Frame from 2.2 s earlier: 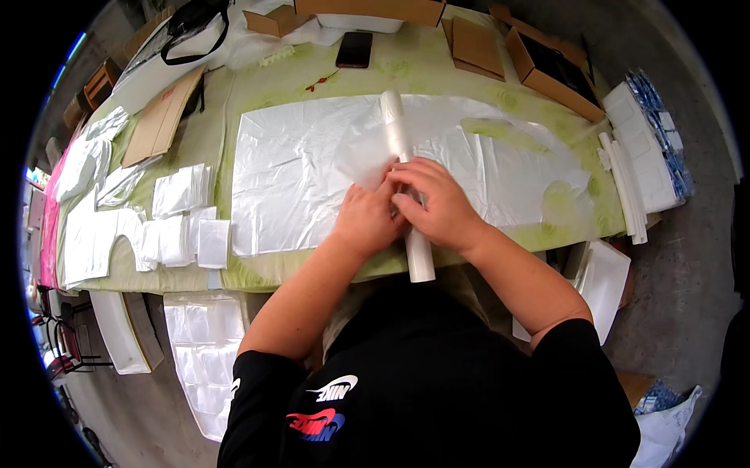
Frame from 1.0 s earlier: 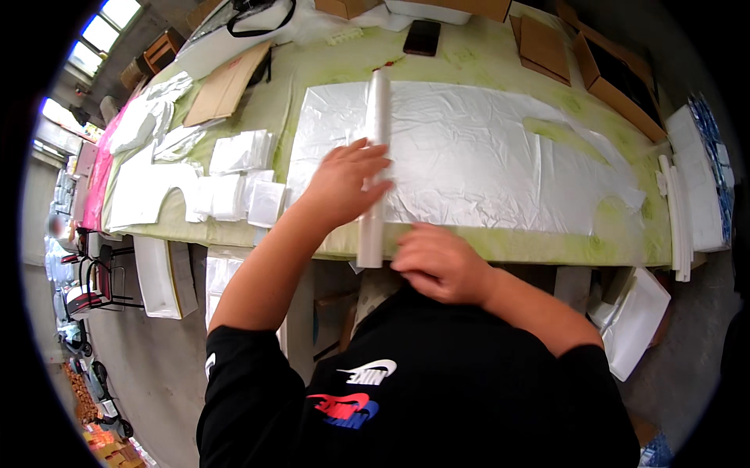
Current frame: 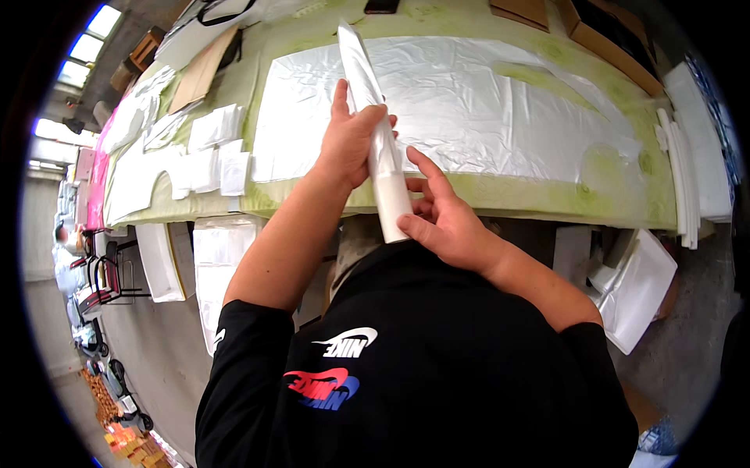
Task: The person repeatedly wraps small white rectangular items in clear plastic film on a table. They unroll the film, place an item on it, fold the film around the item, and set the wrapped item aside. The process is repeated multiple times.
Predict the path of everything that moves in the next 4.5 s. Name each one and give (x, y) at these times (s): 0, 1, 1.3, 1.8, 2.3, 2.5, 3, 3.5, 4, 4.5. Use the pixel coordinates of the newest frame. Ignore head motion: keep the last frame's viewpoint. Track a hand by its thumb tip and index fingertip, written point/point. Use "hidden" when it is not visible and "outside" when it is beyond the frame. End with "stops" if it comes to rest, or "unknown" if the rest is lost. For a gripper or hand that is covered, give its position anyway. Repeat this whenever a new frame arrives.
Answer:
white foam tube: (379, 135) (454, 139) (453, 149) (475, 172) (526, 303) (541, 262) (484, 118) (515, 108) stops
translucent plastic apron sheet: (374, 117) (447, 129) (445, 137) (442, 142) (444, 156) (443, 150) (448, 155) (446, 160) (450, 140) (454, 125)
left hand: (379, 108)/(349, 84) (444, 100)/(431, 75) (413, 62)/(411, 56) (410, 68)/(404, 73) (429, 75)/(423, 66) (447, 81)/(443, 49) (426, 210)/(464, 190) (429, 209)/(464, 175) (440, 192)/(445, 169) (431, 164)/(419, 108)
right hand: (398, 226)/(410, 154) (457, 237)/(473, 177) (466, 250)/(483, 200) (484, 278)/(502, 213) (535, 373)/(538, 346) (544, 342)/(553, 315) (541, 170)/(552, 145) (481, 224)/(473, 188) (468, 198)/(461, 177) (464, 139)/(469, 145)

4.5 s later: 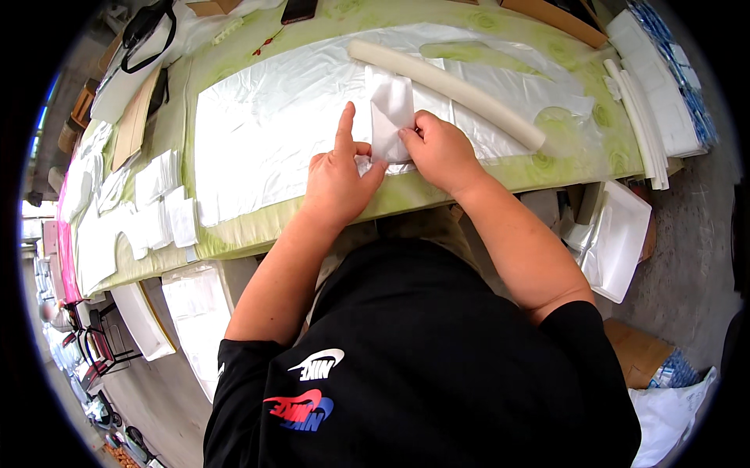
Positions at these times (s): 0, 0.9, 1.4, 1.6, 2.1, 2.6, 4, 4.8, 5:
white foam tube: (452, 87) (452, 87) (452, 87) (452, 87) (452, 87) (452, 87) (452, 87) (444, 100) (428, 122)
translucent plastic apron sheet: (391, 122) (396, 151) (409, 172) (402, 154) (398, 144) (396, 146) (157, 179) hidden hidden
left hand: (375, 167)/(351, 112) (401, 202)/(394, 149) (379, 192)/(389, 172) (381, 173)/(380, 166) (397, 164)/(390, 132) (382, 238)/(384, 222) (146, 178)/(132, 171) (434, 136)/(442, 107) (453, 136)/(459, 123)
right hand: (404, 134)/(411, 138) (409, 186)/(414, 159) (435, 199)/(421, 185) (422, 178)/(424, 168) (420, 160)/(430, 159) (411, 166)/(405, 134) (401, 213)/(390, 206) (470, 170)/(472, 128) (441, 180)/(452, 148)

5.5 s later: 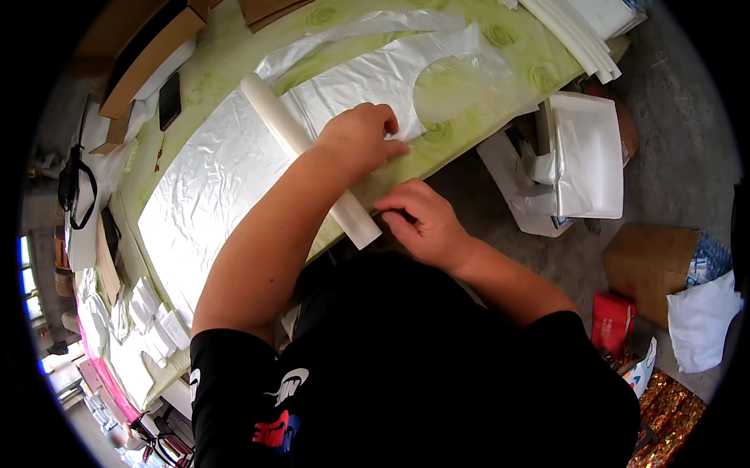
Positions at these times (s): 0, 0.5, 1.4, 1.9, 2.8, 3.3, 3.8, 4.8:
white foam tube: (307, 158) (307, 158) (307, 158) (307, 158) (291, 171) (284, 177) (247, 211) (248, 201)
translucent plastic apron sheet: (299, 158) (302, 158) (308, 146) (283, 160) (284, 164) (286, 161) (268, 176) (268, 168)
left hand: (397, 147)/(386, 134) (395, 136)/(388, 129) (381, 68)/(362, 64) (184, 183)/(174, 178) (294, 196)/(268, 155) (281, 176)/(278, 149) (261, 228)/(243, 202) (266, 225)/(248, 198)
right hand: (387, 218)/(380, 207) (409, 212)/(403, 201) (386, 92)/(359, 57) (416, 67)/(417, 33) (337, 226)/(317, 215) (315, 223)/(300, 214) (257, 152)/(242, 125) (254, 113)/(241, 96)

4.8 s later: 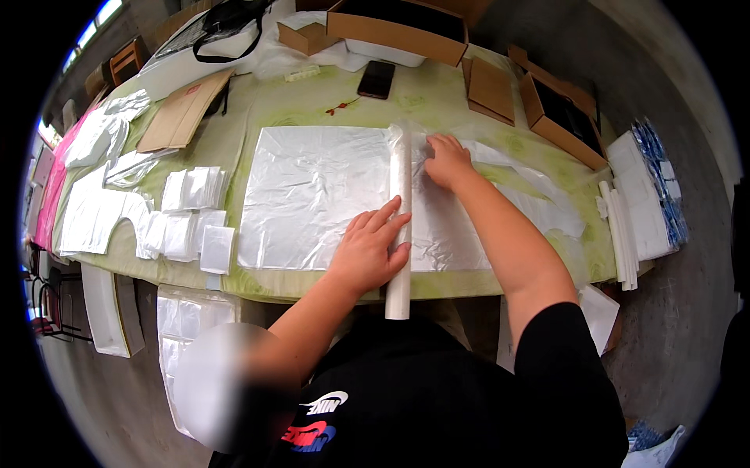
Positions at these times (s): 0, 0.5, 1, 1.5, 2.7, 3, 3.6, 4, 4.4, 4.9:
white foam tube: (400, 219) (384, 226) (355, 223) (266, 206) (389, 236) (394, 247) (401, 244) (399, 244) (395, 231) (389, 235)
translucent plastic apron sheet: (375, 199) (356, 204) (335, 203) (265, 197) (381, 227) (387, 239) (395, 236) (392, 236) (377, 217) (380, 221)
left hand: (403, 247)/(406, 217) (391, 241)/(403, 223) (357, 220)/(368, 201) (283, 216)/(273, 178) (391, 221)/(393, 198) (394, 220)/(397, 210) (413, 207)/(408, 190) (416, 212)/(411, 197) (332, 133)/(323, 120) (344, 143)/(339, 149)
right hand: (428, 160)/(424, 138) (369, 265)/(358, 253) (347, 287)/(337, 275) (382, 323)/(375, 320) (408, 319)/(407, 258) (409, 304)/(414, 258) (416, 261)/(421, 248) (416, 292)/(416, 259) (412, 311)/(412, 263) (415, 311)/(415, 262)

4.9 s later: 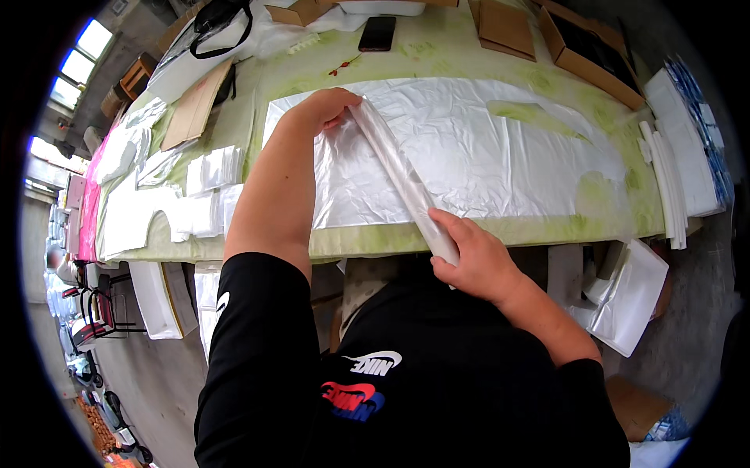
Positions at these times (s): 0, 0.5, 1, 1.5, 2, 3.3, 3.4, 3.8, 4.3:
white foam tube: (407, 184) (479, 253) (528, 259) (448, 153) (490, 129) (505, 142) stops
translucent plastic apron sheet: (398, 171) (415, 172) (404, 181) (414, 190) (421, 197) (425, 198) (420, 195) (425, 176) (438, 176)
left hand: (357, 99)/(353, 106) (359, 108)/(349, 104) (406, 121)/(398, 91) (388, 261)/(430, 228) (396, 249)/(433, 216) (411, 228)/(408, 179) (417, 226)/(405, 171) (414, 211)/(377, 154) (414, 216)/(405, 159)
right hand: (437, 263)/(436, 210) (530, 341)/(531, 302) (549, 335)/(554, 307) (510, 189)/(514, 163) (523, 183)/(527, 151) (442, 235)/(439, 220) (440, 230)/(441, 217) (444, 209)/(452, 194) (445, 215)/(451, 195)

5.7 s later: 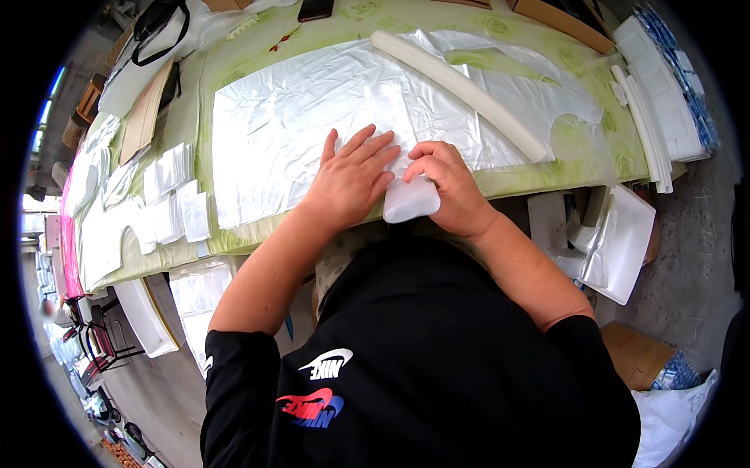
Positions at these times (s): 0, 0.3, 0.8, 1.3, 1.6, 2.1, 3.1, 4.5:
translucent plastic apron sheet: (401, 158) (404, 157) (399, 131) (406, 133) (406, 133) (403, 136) (390, 131) (424, 179)
left hand: (384, 178)/(394, 151) (390, 175)/(396, 149) (380, 163)/(379, 137) (393, 150)/(396, 114) (391, 146)/(395, 114) (389, 152)/(391, 122) (372, 96)/(379, 71) (394, 204)/(420, 181)
right hand: (414, 184)/(412, 174) (413, 181)/(420, 176) (409, 151)/(424, 156) (418, 150)/(430, 133) (421, 155)/(432, 128) (418, 158)/(419, 141) (415, 161)/(410, 149) (454, 204)/(439, 185)

